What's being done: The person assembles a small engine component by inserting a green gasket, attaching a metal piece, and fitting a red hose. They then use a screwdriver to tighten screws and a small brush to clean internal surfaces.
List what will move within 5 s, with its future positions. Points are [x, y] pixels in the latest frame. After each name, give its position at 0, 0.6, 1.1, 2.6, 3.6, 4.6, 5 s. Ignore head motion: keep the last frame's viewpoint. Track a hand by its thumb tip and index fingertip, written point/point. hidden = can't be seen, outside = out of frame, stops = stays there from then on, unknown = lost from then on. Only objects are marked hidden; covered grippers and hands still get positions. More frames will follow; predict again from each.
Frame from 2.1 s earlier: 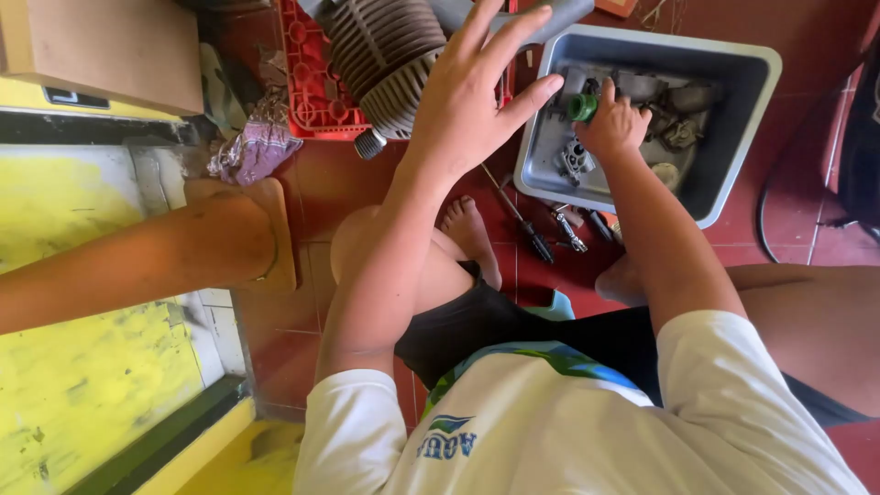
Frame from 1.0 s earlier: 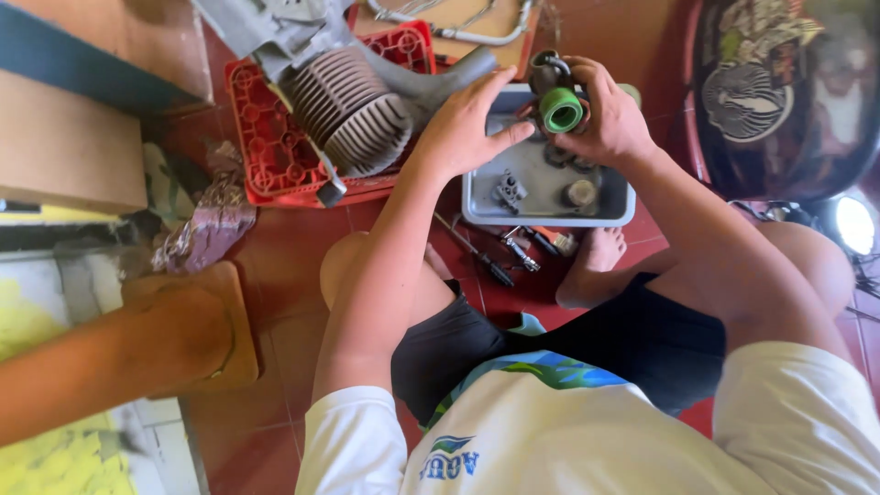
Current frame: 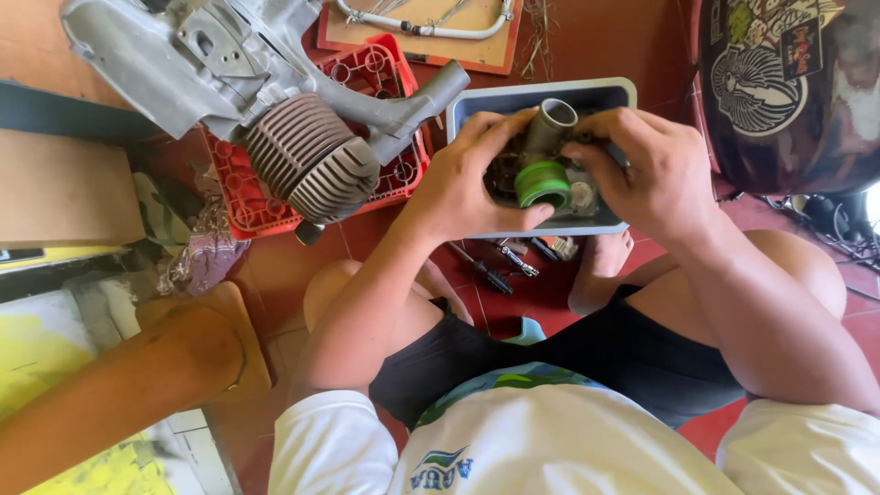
metal carburetor body: [546, 142] [574, 171] [565, 149] [559, 186] [564, 192] [541, 147] [548, 141]
green ring adapter: [542, 186] [543, 212] [560, 205] [511, 202] [525, 236] [529, 189] [541, 187]
metal float bowl: hidden [535, 264] hidden [489, 247] hidden hidden hidden
red rubber hose: hidden [542, 282] hidden [506, 267] hidden hidden hidden
left hand: [550, 217]/[534, 116] [536, 235]/[567, 153] [563, 241]/[549, 127] [494, 196]/[550, 175] [521, 245]/[561, 171] [532, 204]/[527, 140] [537, 216]/[526, 104]
right hand: [569, 145]/[579, 133] [624, 166]/[611, 150] [610, 145]/[621, 127] [584, 214]/[600, 172] [627, 229]/[588, 202] [588, 143]/[592, 122] [590, 134]/[597, 127]

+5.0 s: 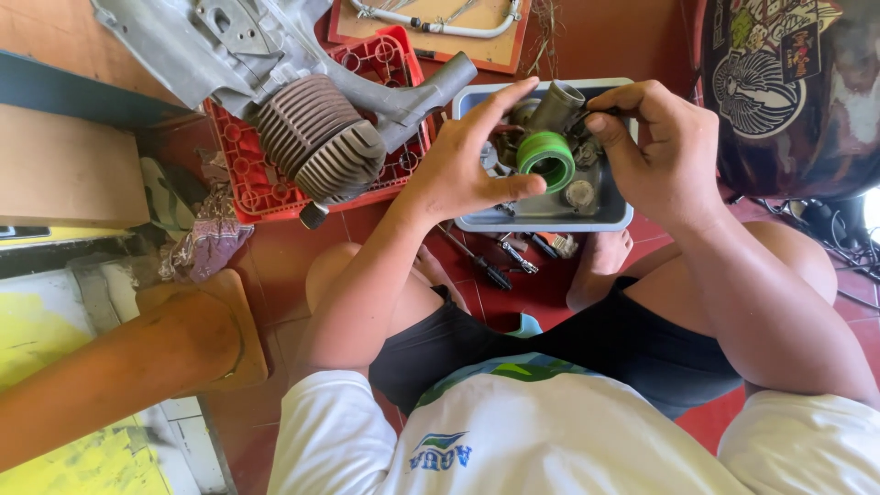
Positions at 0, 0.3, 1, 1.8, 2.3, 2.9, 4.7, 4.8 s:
metal carburetor body: [553, 118] [564, 125] [568, 152] [537, 136] [545, 118] [540, 106] hidden [656, 88]
green ring adapter: [545, 161] [541, 155] [524, 172] [487, 157] [488, 130] [473, 98] [551, 191] [551, 191]
metal float bowl: hidden hidden hidden hidden [510, 193] hidden hidden [571, 122]
left hand: [540, 187]/[533, 81] [562, 196]/[547, 88] [540, 216]/[545, 156] [443, 103]/[502, 138] [444, 88]/[495, 107] [472, 79]/[481, 68] [557, 102]/[552, 52] [570, 139]/[554, 60]
right hand: [593, 114]/[600, 107] [597, 107]/[594, 108] [560, 198]/[560, 166] [504, 191]/[538, 127] [500, 162]/[545, 110] [505, 147]/[560, 106] unknown

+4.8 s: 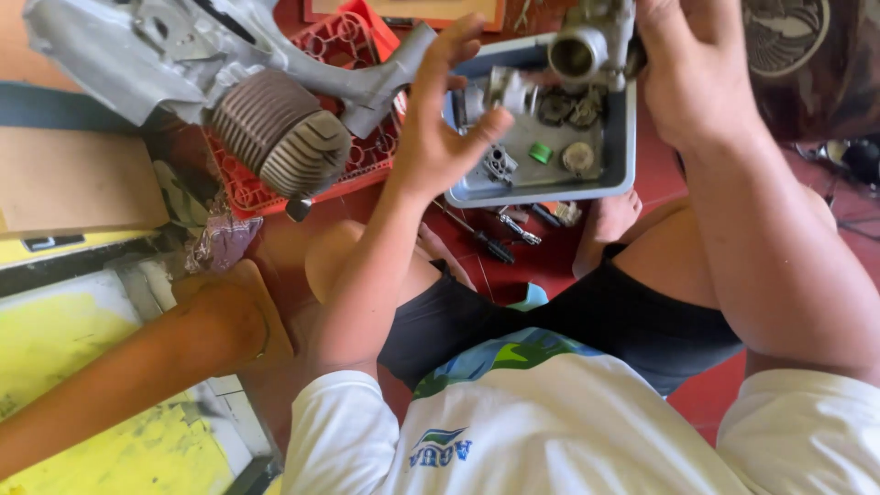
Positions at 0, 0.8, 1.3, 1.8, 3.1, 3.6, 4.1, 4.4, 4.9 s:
metal carburetor body: [594, 44] [491, 84] [522, 61] [555, 24] [548, 22] [515, 59] [547, 37] [566, 23] [544, 4]
metal float bowl: [506, 94] [462, 185] [470, 144] [534, 115] [457, 109] [453, 115] [484, 112] [508, 97] [489, 90]
red rubber hose: hidden hidden [481, 92] [487, 24] [406, 6] [406, 20] [431, 21] [455, 35] [434, 46]
left hand: [501, 115]/[477, 26] [496, 135]/[470, 80] [444, 111]/[438, 50] [488, 107]/[499, 102] [368, 78]/[401, 78] [380, 74]/[410, 87] [420, 87]/[445, 102] [456, 135]/[459, 104] [454, 126]/[452, 137]
right hand: outside/[614, 3] [513, 61]/[479, 52] [560, 28]/[504, 35] [584, 18]/[545, 8] [510, 66]/outside [466, 182]/[487, 60] [496, 88]/[511, 38] [509, 57]/[532, 27] [535, 61]/[499, 22]

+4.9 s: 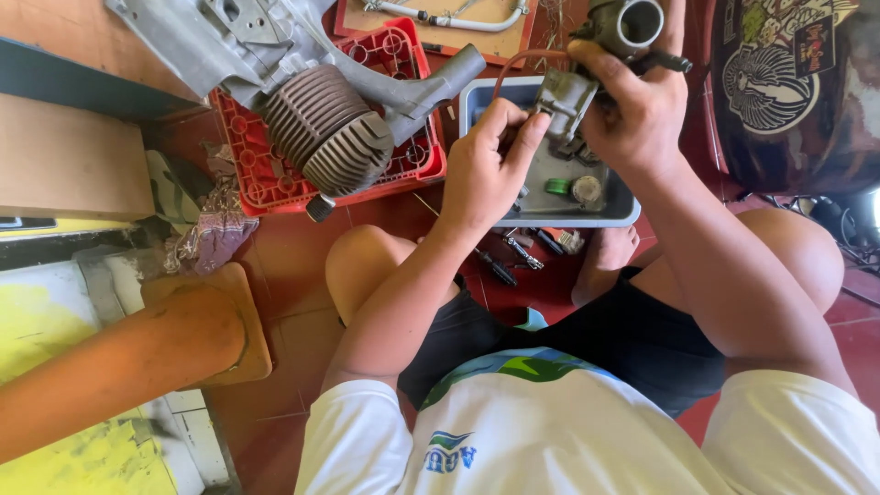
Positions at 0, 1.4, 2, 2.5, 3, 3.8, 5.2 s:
metal carburetor body: [619, 34] [621, 52] [676, 53] [691, 64] [597, 109] [476, 155] [509, 144]
metal float bowl: [565, 102] [570, 90] [513, 146] hidden hidden hidden hidden
red rubber hose: [520, 56] [567, 160] [575, 128] [590, 141] [562, 206] [476, 59] [582, 142]
left hand: [543, 127]/[529, 140] [567, 141]/[544, 57] [525, 152]/[513, 128] [554, 118]/[541, 84] [582, 181]/[557, 58] [440, 119]/[499, 122] [521, 171]/[492, 110]
right hand: [599, 84]/[576, 45] [592, 84]/[596, 68] [739, 0]/[658, 30] [767, 7]/[659, 48] [649, 77]/[601, 31] [528, 168]/[529, 148] [543, 145]/[562, 172]

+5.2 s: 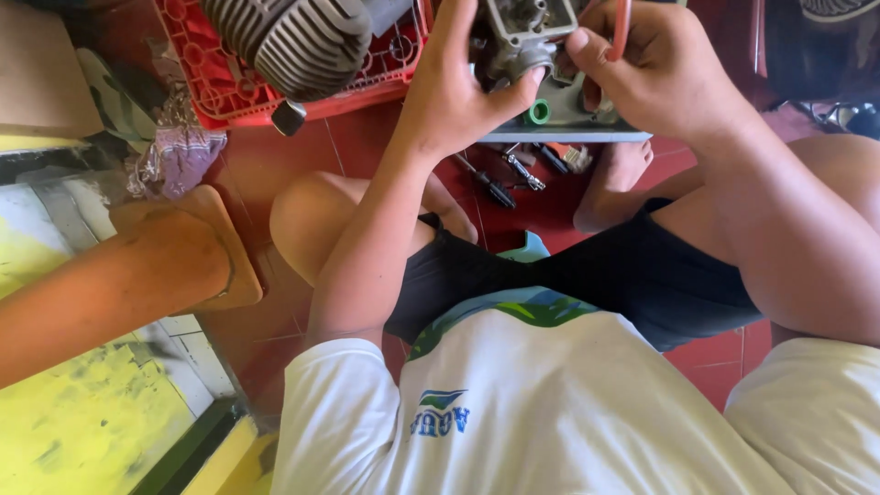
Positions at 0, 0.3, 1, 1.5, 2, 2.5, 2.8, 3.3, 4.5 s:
metal carburetor body: [525, 30] [525, 39] outside outside outside outside outside outside outside
red rubber hose: [622, 28] [615, 33] outside outside outside outside outside outside [590, 48]
gray plastic tray: [564, 89] [564, 89] [569, 46] outside outside stops
small metal wrench: hidden hidden hidden hidden outside outside [553, 12] outside outside
left hand: [538, 70]/outside [531, 64]/outside [466, 24]/outside [411, 1]/outside outside outside [550, 50]/outside [571, 22]/outside [525, 14]/outside
right hand: [569, 33]/[590, 71] [571, 47]/[580, 71] [507, 136]/[535, 124] [505, 110]/[533, 80] outside outside [544, 15]/[551, 8] outside outside

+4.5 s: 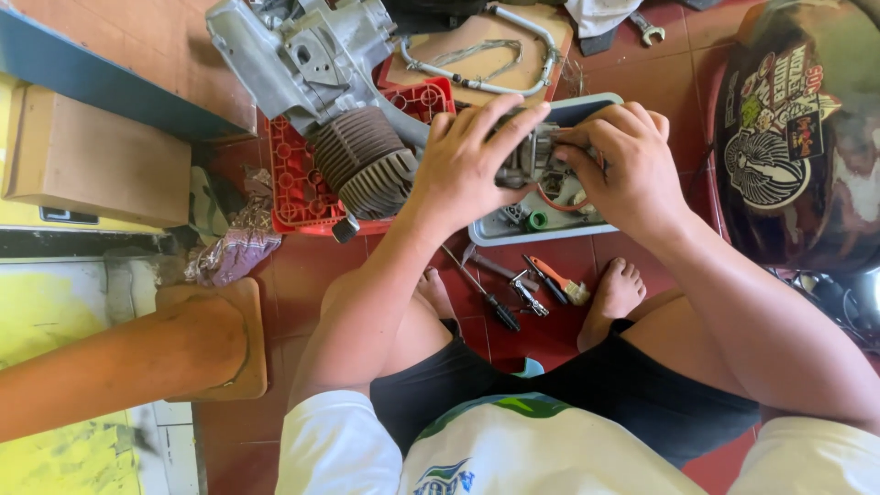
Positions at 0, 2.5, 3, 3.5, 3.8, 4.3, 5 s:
metal carburetor body: [529, 154] hidden hidden hidden [525, 181] [502, 200] [499, 184]
red rubber hose: [567, 206] hidden hidden hidden [613, 209] [595, 243] [590, 217]
small metal wrench: [561, 138] [523, 260] stops
right hand: [560, 148]/[567, 141] [515, 282]/[516, 276] [515, 299]/[527, 293] [500, 299]/[523, 283] [509, 291]/[514, 283] [501, 301]/[509, 293] [534, 275]/[537, 271]

